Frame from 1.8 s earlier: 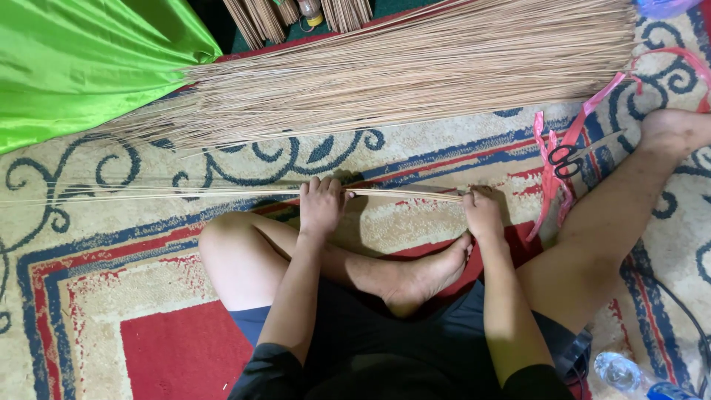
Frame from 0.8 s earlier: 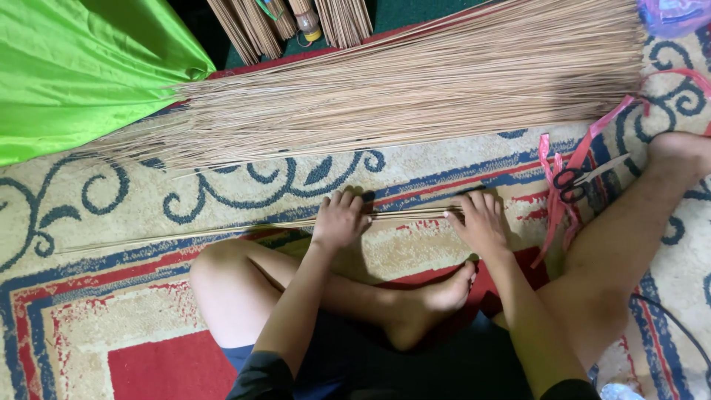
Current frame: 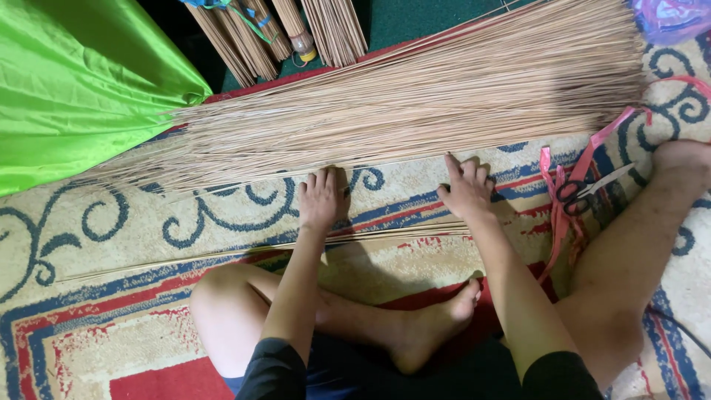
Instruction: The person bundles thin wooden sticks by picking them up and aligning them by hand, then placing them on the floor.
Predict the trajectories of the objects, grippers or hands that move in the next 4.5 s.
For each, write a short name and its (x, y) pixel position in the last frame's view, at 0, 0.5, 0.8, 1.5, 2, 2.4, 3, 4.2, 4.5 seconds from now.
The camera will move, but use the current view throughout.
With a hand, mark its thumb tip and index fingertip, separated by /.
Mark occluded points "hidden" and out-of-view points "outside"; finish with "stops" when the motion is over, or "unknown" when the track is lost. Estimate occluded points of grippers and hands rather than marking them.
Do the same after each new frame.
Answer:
single thin wooden stick: hidden (349, 180) (312, 197) (270, 267) (254, 273) (245, 274) (308, 255) (423, 236) (431, 227)
left hand: (340, 194)/(331, 172) (321, 191)/(324, 182) (289, 206)/(289, 207) (329, 256)/(326, 259) (327, 257)/(321, 264) (328, 257)/(322, 259) (328, 253)/(323, 257) (328, 250)/(323, 254) (310, 247)/(303, 253)
right hand: (439, 189)/(447, 159) (440, 185)/(443, 159) (444, 184)/(439, 175) (441, 255)/(436, 251) (443, 257)/(442, 255) (438, 258)/(437, 255) (431, 257)/(425, 251) (436, 240)/(428, 237) (433, 232)/(427, 227)

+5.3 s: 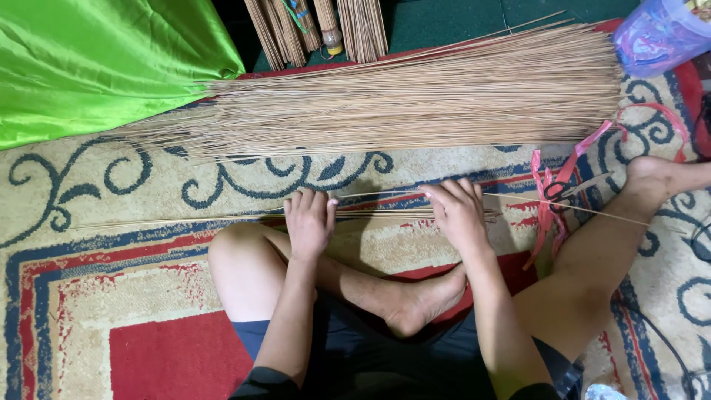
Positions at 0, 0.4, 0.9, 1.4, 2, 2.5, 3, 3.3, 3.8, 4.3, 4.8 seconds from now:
single thin wooden stick: (439, 192) (442, 196) (433, 203) (385, 203) (334, 205) (302, 206) hidden hidden hidden hidden hidden
left hand: (334, 200)/(324, 205) (334, 199)/(327, 207) (353, 211)/(344, 214) (349, 208)/(342, 212) (350, 209)/(345, 211) (350, 208)/(343, 208) (352, 207)/(345, 205) (357, 210)/(354, 201) (362, 215)/(358, 202) (364, 228)/(360, 216) (352, 216)/(346, 213)
right hand: (432, 198)/(423, 190) (432, 200)/(426, 195) (419, 206)/(412, 201) (435, 207)/(432, 203) (455, 210)/(456, 207) (438, 211)/(436, 207) (468, 209)/(465, 206) (439, 215)/(435, 210) (450, 218)/(451, 204) (443, 231)/(446, 222) (435, 231)/(444, 222)

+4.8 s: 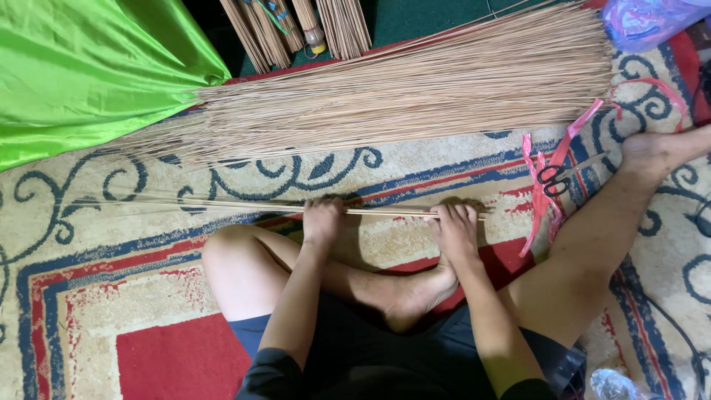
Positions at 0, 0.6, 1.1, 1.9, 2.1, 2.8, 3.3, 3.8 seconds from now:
left hand: (343, 212)/(337, 209) (339, 208)/(331, 204) (353, 206)/(333, 207) (364, 210)/(345, 207) (360, 210)/(339, 193) (356, 217)/(339, 213) (349, 210)/(330, 208) (341, 208)/(328, 201)
right hand: (425, 222)/(433, 212) (490, 196)/(486, 182) (487, 197)/(478, 185) (509, 200)/(499, 194) (517, 203)/(509, 202) (522, 203)/(519, 196) (511, 195)/(504, 202) (485, 199)/(469, 209)

